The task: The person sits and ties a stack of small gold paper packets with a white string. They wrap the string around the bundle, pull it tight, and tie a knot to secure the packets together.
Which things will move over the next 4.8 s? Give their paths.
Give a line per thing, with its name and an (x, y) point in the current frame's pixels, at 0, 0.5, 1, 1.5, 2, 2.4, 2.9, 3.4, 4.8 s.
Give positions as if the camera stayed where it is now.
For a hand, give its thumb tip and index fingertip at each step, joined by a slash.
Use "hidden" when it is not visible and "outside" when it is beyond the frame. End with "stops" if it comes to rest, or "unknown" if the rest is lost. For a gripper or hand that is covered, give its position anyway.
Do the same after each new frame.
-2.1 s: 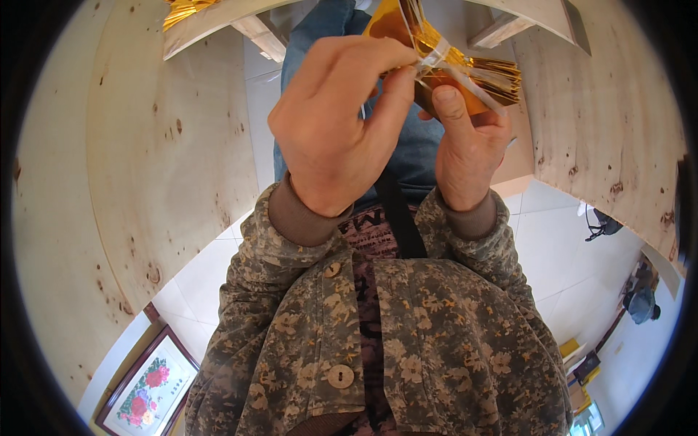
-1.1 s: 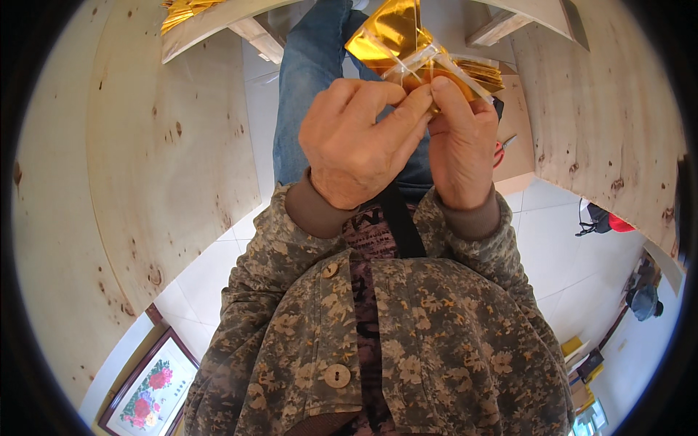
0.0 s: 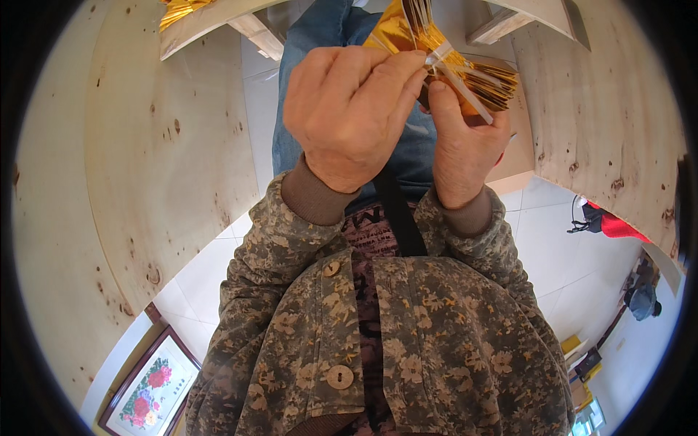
stack of gold paper packets: (444, 60) (437, 60) (434, 59) (437, 60) (440, 57) (440, 53) (502, 98) (387, 171) (372, 199)
white plastic string: (435, 58) (426, 63) (417, 58) (420, 60) (427, 60) (417, 55) (328, 81) (331, 117) (371, 186)
left hand: (410, 73)/(415, 58) (396, 71)/(393, 68) (380, 57)/(376, 50) (391, 73)/(383, 65) (382, 72)/(366, 69) (387, 81)/(379, 80) (283, 72)/(302, 66) (242, 82)/(254, 77) (335, 175)/(338, 170)
right hand: (430, 83)/(455, 63) (436, 81)/(452, 64) (440, 77)/(442, 61) (438, 80)/(453, 66) (452, 73)/(452, 62) (457, 77)/(448, 62) (493, 98)/(438, 76) (394, 181)/(400, 138) (391, 192)/(393, 172)

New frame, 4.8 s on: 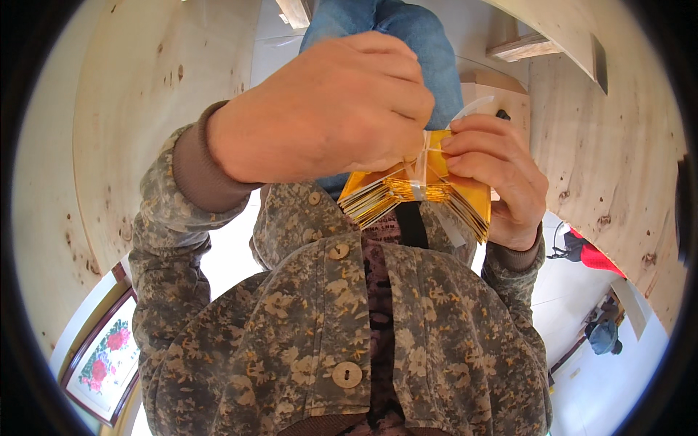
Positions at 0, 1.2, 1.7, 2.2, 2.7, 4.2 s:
stack of gold paper packets: (420, 182) (426, 179) (430, 175) (439, 163) (452, 141) (481, 86)
white plastic string: (420, 169) (426, 164) (429, 167) (443, 156) (454, 136) (473, 85)
left hand: (382, 150)/(390, 144) (407, 156)/(411, 150) (395, 149)/(403, 146) (443, 133)/(461, 120) (444, 138)/(434, 125) (434, 96)/(428, 88)
right hand: (438, 179)/(451, 158) (441, 181)/(458, 156) (448, 171)/(460, 148) (446, 177)/(460, 135) (461, 160)/(464, 129) (473, 115)/(495, 97)

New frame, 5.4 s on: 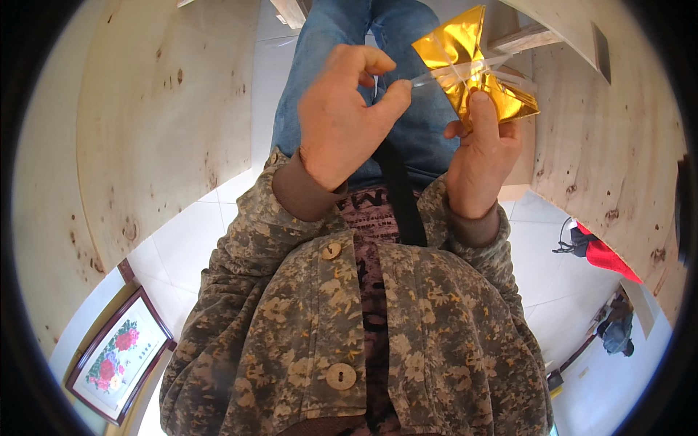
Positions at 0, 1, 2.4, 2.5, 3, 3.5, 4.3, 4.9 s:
stack of gold paper packets: (472, 72) (462, 76) (431, 135) (408, 140) (389, 134) (393, 138) (390, 162) (399, 141)
white plastic string: (453, 73) (453, 74) (376, 78) (364, 76) (346, 79) (374, 84) (389, 143) (391, 125)
left hand: (404, 84)/(389, 67) (410, 84)/(402, 73) (258, 16)/(301, 17) (247, 6)/(282, 18) (229, 11)/(241, 40) (179, 19)/(111, 49) (363, 138)/(367, 128) (382, 81)/(392, 81)
right hand: (481, 91)/(485, 82) (465, 95)/(475, 82) (427, 159)/(450, 100) (418, 154)/(437, 119) (411, 143)/(428, 124) (421, 146)/(432, 125) (413, 158)/(412, 136) (424, 155)/(421, 122)

